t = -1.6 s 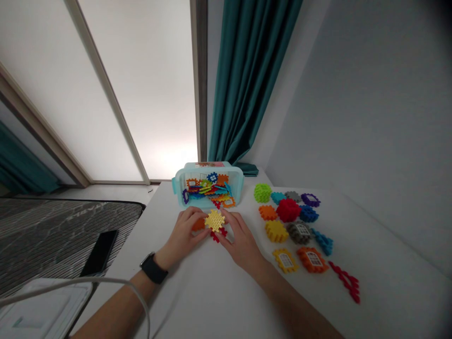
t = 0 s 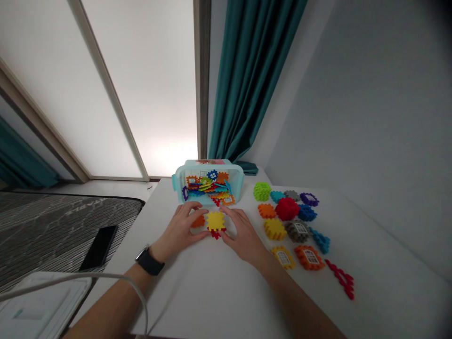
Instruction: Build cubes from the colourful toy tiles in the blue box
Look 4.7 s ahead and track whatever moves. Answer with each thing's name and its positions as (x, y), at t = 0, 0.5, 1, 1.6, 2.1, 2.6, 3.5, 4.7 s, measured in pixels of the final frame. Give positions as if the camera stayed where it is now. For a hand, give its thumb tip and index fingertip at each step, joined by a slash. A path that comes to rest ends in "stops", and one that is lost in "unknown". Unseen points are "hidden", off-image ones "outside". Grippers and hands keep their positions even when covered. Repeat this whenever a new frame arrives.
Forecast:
yellow square tile: (215, 220) (243, 220) (279, 222) (274, 224) stops
left hand: (208, 232)/(209, 214) (235, 231)/(237, 214) (267, 228)/(267, 217) (267, 233)/(265, 220) (268, 234)/(267, 222) (268, 234)/(267, 223) (264, 229)/(265, 219) (196, 228)/(199, 217)
right hand: (223, 231)/(219, 208) (252, 230)/(247, 220) (293, 230)/(285, 221) (287, 233)/(280, 227) (287, 235)/(279, 229) (287, 236)/(280, 229) (286, 236)/(276, 223) (221, 235)/(215, 226)

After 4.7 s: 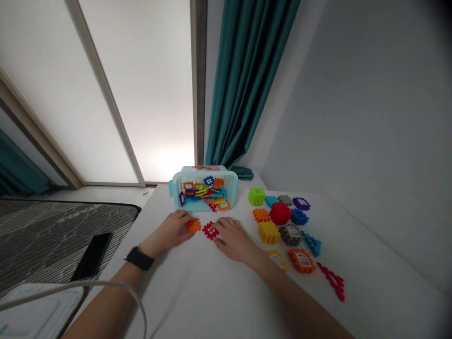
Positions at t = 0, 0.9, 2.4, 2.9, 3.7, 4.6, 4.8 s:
orange square tile: (193, 226) (216, 224) (214, 226) (213, 225) (213, 226) (218, 235) (217, 236)
left hand: (192, 233)/(196, 223) (211, 235)/(214, 225) (209, 236)/(209, 217) (209, 236)/(208, 218) (208, 234)/(209, 217) (209, 241)/(213, 224) (208, 241)/(213, 223)
right hand: (217, 240)/(212, 230) (224, 227)/(220, 226) (219, 239)/(220, 216) (219, 236)/(219, 213) (221, 236)/(217, 219) (222, 230)/(222, 229) (221, 230)/(222, 230)

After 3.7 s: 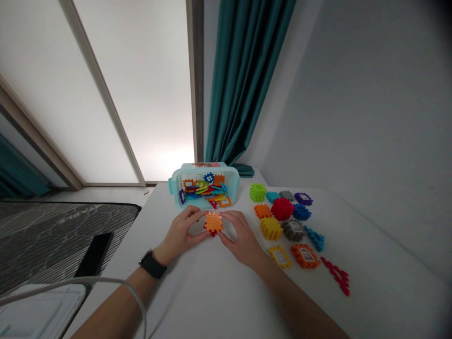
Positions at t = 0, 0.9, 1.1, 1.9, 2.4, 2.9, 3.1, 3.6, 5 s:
orange square tile: (213, 222) (219, 232) (218, 233) (214, 222) (214, 224) (214, 222) (218, 219) (235, 213) (264, 209)
left hand: (208, 231)/(209, 214) (210, 238)/(214, 221) (210, 238)/(214, 220) (211, 234)/(209, 216) (211, 236)/(212, 215) (212, 232)/(211, 215) (216, 230)/(214, 213) (227, 223)/(231, 208) (259, 212)/(262, 207)
right hand: (222, 233)/(218, 215) (223, 227)/(223, 225) (222, 227)/(223, 227) (220, 236)/(217, 214) (222, 236)/(218, 212) (223, 233)/(219, 210) (225, 230)/(221, 209) (242, 224)/(241, 201) (305, 217)/(301, 205)

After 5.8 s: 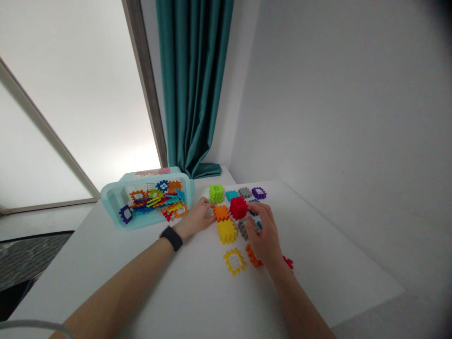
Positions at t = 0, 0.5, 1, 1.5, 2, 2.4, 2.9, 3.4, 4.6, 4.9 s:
purple tile with white window: (126, 214) (126, 214) (126, 214) (126, 214) (126, 214) (126, 214) (126, 216) (128, 218) (165, 250) (163, 254)
left hand: (215, 218)/(217, 210) (212, 218)/(215, 210) (179, 229)/(183, 227) (137, 241)/(142, 240) (103, 230)/(101, 240) (114, 232)/(115, 230) (115, 234)/(117, 230) (114, 232)/(117, 231) (152, 263)/(156, 259) (152, 270)/(155, 261)
right hand: (250, 218)/(246, 207) (247, 219)/(243, 207) (226, 226)/(218, 216) (183, 244)/(171, 236) (148, 228)/(139, 213) (121, 225)/(123, 218) (122, 229)/(122, 225) (123, 229)/(120, 217) (161, 254)/(167, 252) (169, 256)/(166, 253)

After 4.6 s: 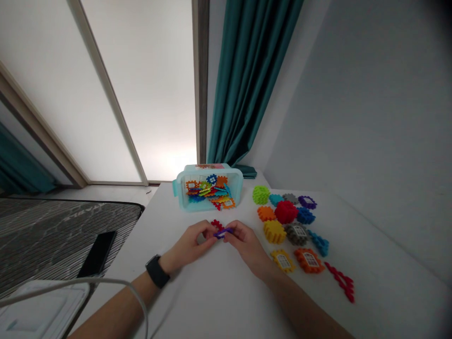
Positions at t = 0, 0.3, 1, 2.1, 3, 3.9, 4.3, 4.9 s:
purple tile with white window: (224, 233) (224, 235) (218, 230) (219, 230) (217, 226) (219, 230) stops
left hand: (218, 238)/(218, 237) (220, 243)/(220, 238) (214, 240)/(218, 234) (215, 239)/(214, 223) (214, 237)/(213, 218) (215, 240)/(215, 222) (216, 241)/(220, 229) (214, 242)/(216, 224)
right hand: (223, 234)/(226, 234) (229, 238)/(227, 234) (227, 242)/(219, 228) (227, 241)/(221, 229) (233, 237)/(225, 230) (231, 239)/(223, 233) (227, 233)/(225, 235) (230, 232)/(227, 226)

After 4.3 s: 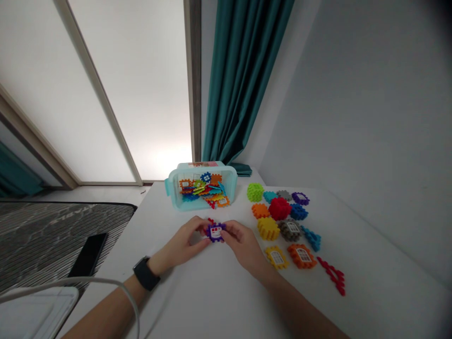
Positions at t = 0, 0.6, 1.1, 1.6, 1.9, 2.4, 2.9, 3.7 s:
purple tile with white window: (216, 232) (215, 231) (213, 230) (212, 234) (215, 232) (216, 233) (213, 230) (251, 227)
left hand: (210, 240)/(214, 227) (208, 241)/(210, 223) (207, 240)/(209, 224) (203, 234)/(208, 231) (211, 234)/(209, 235) (211, 241)/(211, 223) (208, 241)/(209, 223) (248, 240)/(244, 219)
right hand: (220, 232)/(219, 233) (223, 230)/(220, 224) (222, 242)/(214, 233) (218, 240)/(213, 238) (219, 235)/(222, 239) (218, 233)/(221, 242) (219, 242)/(215, 230) (257, 239)/(252, 227)

